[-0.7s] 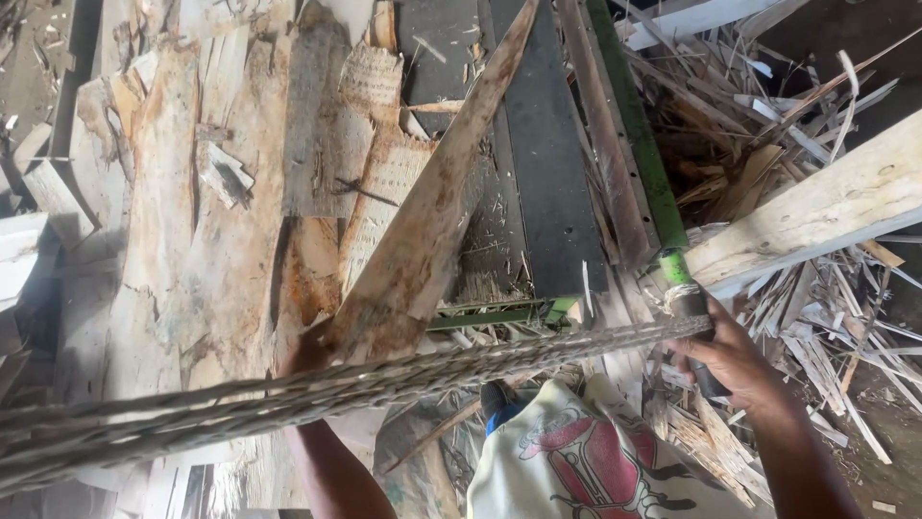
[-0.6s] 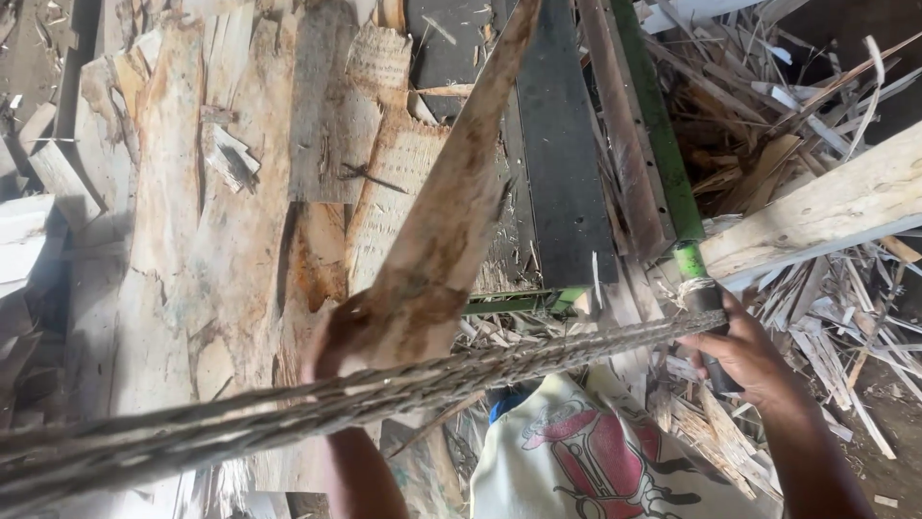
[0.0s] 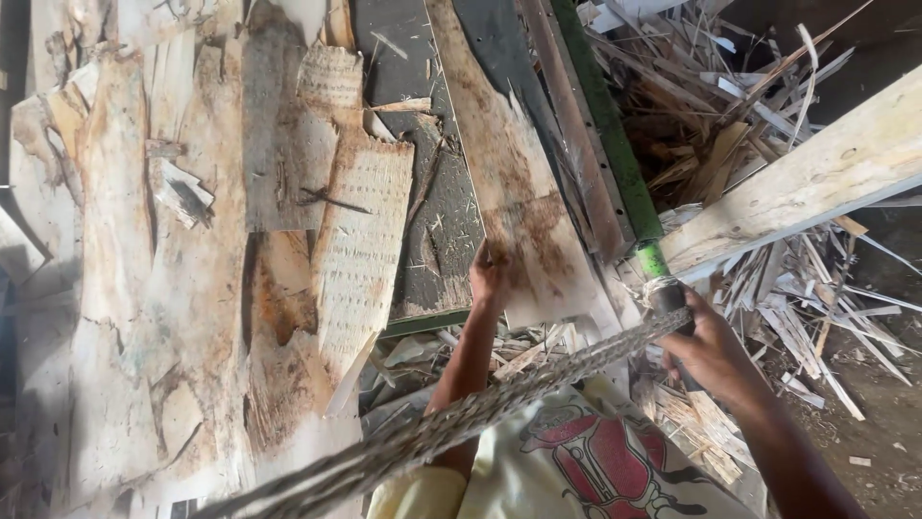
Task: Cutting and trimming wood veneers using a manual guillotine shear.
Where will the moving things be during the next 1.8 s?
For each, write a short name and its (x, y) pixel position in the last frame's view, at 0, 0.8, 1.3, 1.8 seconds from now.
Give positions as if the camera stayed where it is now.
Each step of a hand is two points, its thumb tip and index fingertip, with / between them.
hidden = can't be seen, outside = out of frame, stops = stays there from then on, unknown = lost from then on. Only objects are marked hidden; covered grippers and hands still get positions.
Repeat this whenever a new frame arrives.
tapered wood veneer sheet: (516, 190) (527, 144) stops
green guillotine blade lever: (619, 170) (609, 165) (624, 169) (599, 190)
left hand: (505, 256)/(486, 235) (515, 206)/(503, 185) stops
right hand: (654, 333)/(658, 294) (639, 321)/(657, 275) (661, 324)/(668, 283) (622, 335)/(637, 313)

